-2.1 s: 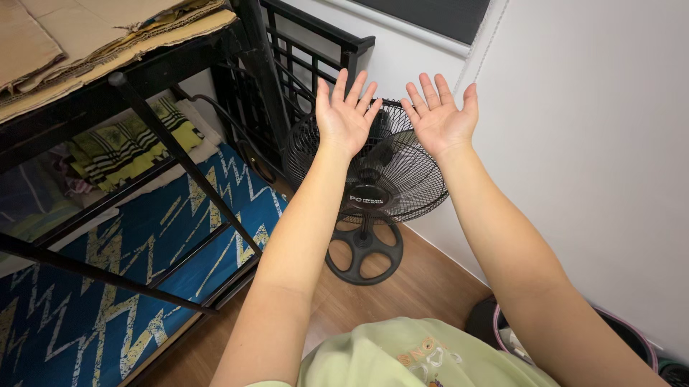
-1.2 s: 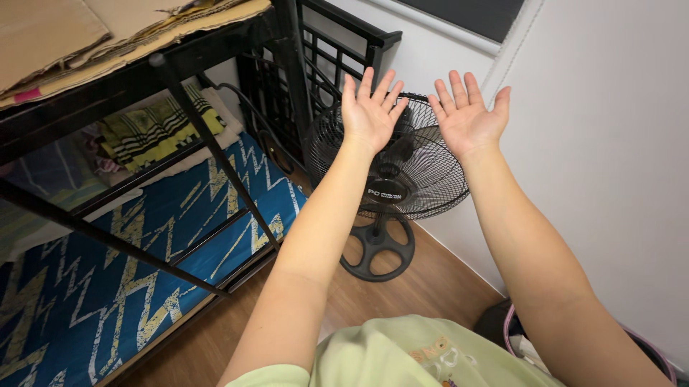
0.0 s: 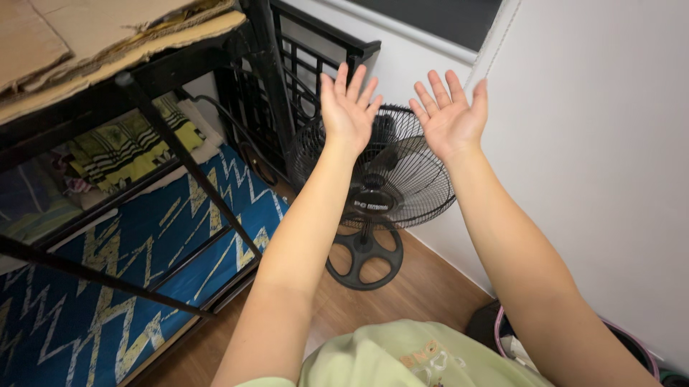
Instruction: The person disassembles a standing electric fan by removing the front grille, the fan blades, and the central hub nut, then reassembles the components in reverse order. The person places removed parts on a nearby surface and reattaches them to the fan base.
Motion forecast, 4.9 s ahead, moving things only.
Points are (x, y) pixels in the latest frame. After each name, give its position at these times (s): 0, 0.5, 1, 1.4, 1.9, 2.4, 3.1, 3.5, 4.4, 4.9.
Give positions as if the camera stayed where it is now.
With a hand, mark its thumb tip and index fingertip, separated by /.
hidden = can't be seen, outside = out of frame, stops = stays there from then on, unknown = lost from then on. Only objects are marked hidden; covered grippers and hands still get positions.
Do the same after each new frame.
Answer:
black wire front fan grille: (372, 176) (372, 176) (372, 176) (372, 176) (372, 176) (384, 168) stops
black standing electric fan: (372, 182) (372, 182) (372, 182) (372, 182) (372, 182) (379, 178) (384, 181) (387, 178) stops
left hand: (321, 75)/(345, 62) (396, 113)/(389, 79) (397, 109)/(382, 70) (306, 88)/(352, 61) (382, 118)/(380, 96) (338, 111)/(338, 110) (410, 123)/(403, 109) (440, 177)/(437, 118) (449, 171)/(434, 120) (448, 172)/(433, 121)
right hand: (485, 81)/(447, 70) (398, 128)/(401, 91) (402, 116)/(411, 82) (495, 92)/(449, 76) (407, 103)/(404, 91) (391, 127)/(398, 101) (471, 155)/(458, 149) (465, 174)/(455, 173) (463, 166)/(457, 174) (464, 172)/(455, 177)

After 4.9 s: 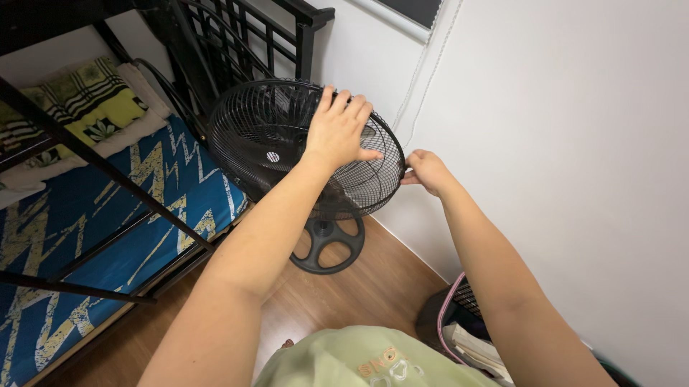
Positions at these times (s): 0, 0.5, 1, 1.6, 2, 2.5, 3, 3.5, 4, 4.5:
black wire front fan grille: (304, 154) (303, 152) (301, 152) (299, 154) (299, 160) (288, 161) (297, 160) (304, 162) stops
black standing electric fan: (321, 167) (321, 165) (319, 165) (315, 165) (308, 170) (283, 168) (295, 168) stops
left hand: (380, 160)/(363, 103) (382, 143)/(363, 101) (384, 142)/(358, 99) (379, 128)/(363, 100) (325, 103)/(318, 85) (254, 101)/(253, 81) (206, 123)/(226, 122) (218, 140)/(232, 139) (217, 127)/(237, 148) (228, 123)/(235, 141)
right hand: (410, 158)/(402, 162) (415, 153)/(405, 162) (415, 156)/(414, 156) (408, 178)/(397, 174) (408, 161)/(412, 153) (317, 107)/(321, 93) (385, 119)/(384, 121) (301, 101)/(314, 88) (280, 104)/(297, 89) (277, 104)/(294, 90)

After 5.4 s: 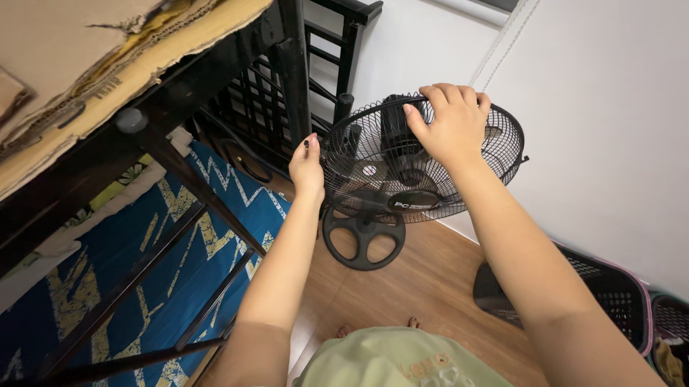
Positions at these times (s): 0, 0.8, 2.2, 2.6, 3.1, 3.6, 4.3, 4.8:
black wire front fan grille: (418, 166) (414, 166) (415, 169) (416, 170) (418, 167) (411, 169) (402, 160) (395, 162)
left hand: (312, 139)/(315, 134) (322, 197)/(339, 191) (338, 190)/(351, 183) (338, 189)/(352, 186) (348, 203)/(356, 202) (341, 204)/(351, 200) (330, 203)/(340, 202) (322, 200)/(339, 198)
right hand: (408, 109)/(424, 93) (404, 112)/(418, 96) (409, 116)/(423, 99) (409, 116)/(424, 99) (434, 105)/(441, 93) (449, 101)/(455, 93) (445, 98)/(452, 87) (433, 97)/(441, 85)

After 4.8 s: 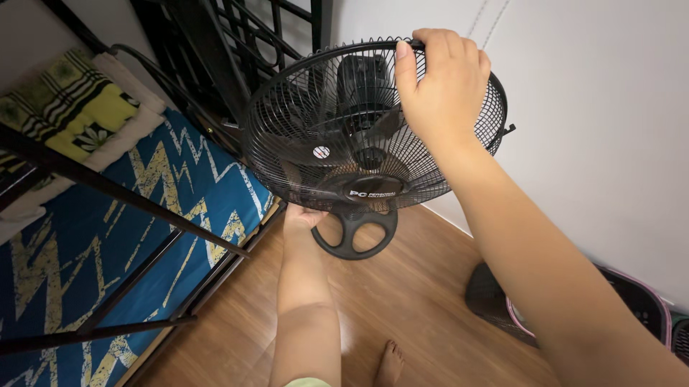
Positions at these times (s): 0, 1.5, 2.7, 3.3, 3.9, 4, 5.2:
black wire front fan grille: (372, 140) (378, 147) (387, 147) (380, 128) (370, 144) (359, 145) (356, 129)
black standing electric fan: (368, 155) (378, 164) (397, 170) (383, 153) (374, 159) stops
left hand: (299, 180)/(319, 179) (243, 163)/(228, 154) (431, 82)/(390, 49) (458, 75)/(405, 20) (438, 118)/(427, 79) (427, 138)/(419, 104) (332, 200)/(344, 184)
right hand: (404, 53)/(417, 37) (402, 59)/(419, 44) (427, 203)/(412, 201) (407, 195)/(394, 190) (432, 184)/(414, 177) (431, 183)/(412, 178) (413, 196)/(408, 193)

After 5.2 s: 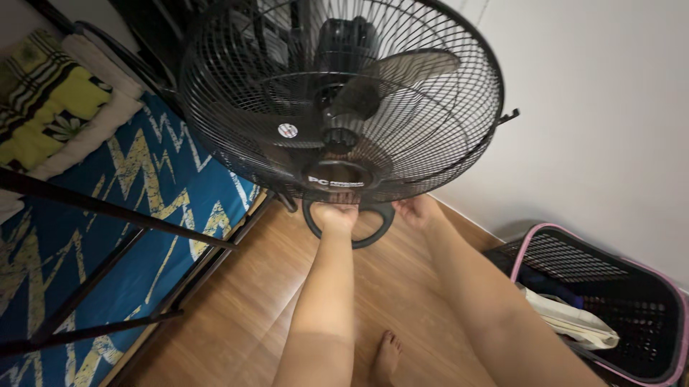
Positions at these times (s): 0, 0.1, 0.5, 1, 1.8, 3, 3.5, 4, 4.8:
black wire front fan grille: (340, 112) (341, 111) (344, 106) (347, 108) (339, 105) (348, 122) (347, 124) (348, 135) (357, 127)
left hand: (315, 189)/(328, 171) (314, 190)/(326, 172) (311, 186)/(329, 166) (312, 188)/(329, 168) (312, 184)/(329, 163) (251, 179)/(268, 161) (213, 152)/(232, 141) (217, 153)/(241, 150) (237, 125)/(230, 136)
right hand: (406, 185)/(400, 181) (404, 182)/(398, 179) (408, 176)/(400, 174) (406, 172)/(398, 174) (401, 178)/(386, 175) (462, 149)/(435, 135) (479, 150)/(454, 145) (482, 147)/(458, 143) (490, 122)/(456, 117)

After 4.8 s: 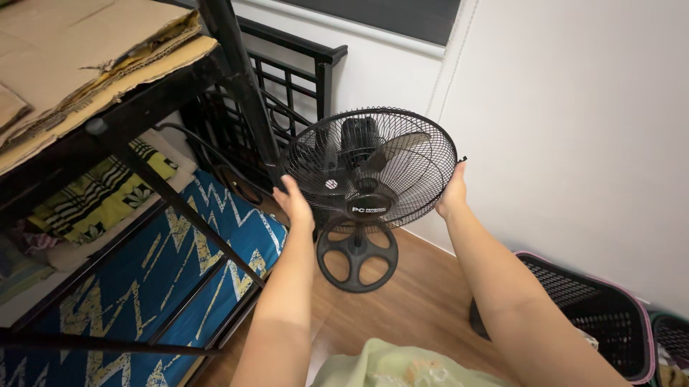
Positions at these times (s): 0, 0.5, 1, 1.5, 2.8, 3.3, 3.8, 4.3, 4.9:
black wire front fan grille: (370, 174) (369, 176) (375, 177) (371, 177) (361, 177) (315, 173) outside outside outside
left hand: (285, 177)/(273, 187) (365, 158)/(314, 120) (383, 158)/(352, 109) (331, 185)/(327, 180) (310, 248)/(331, 245) (243, 256)/(271, 243) outside/(14, 265) outside outside
right hand: (463, 164)/(439, 164) (461, 164)/(443, 167) (394, 142)/(414, 112) (391, 169)/(406, 104) (377, 150)/(401, 92) (344, 139)/(378, 70) unknown

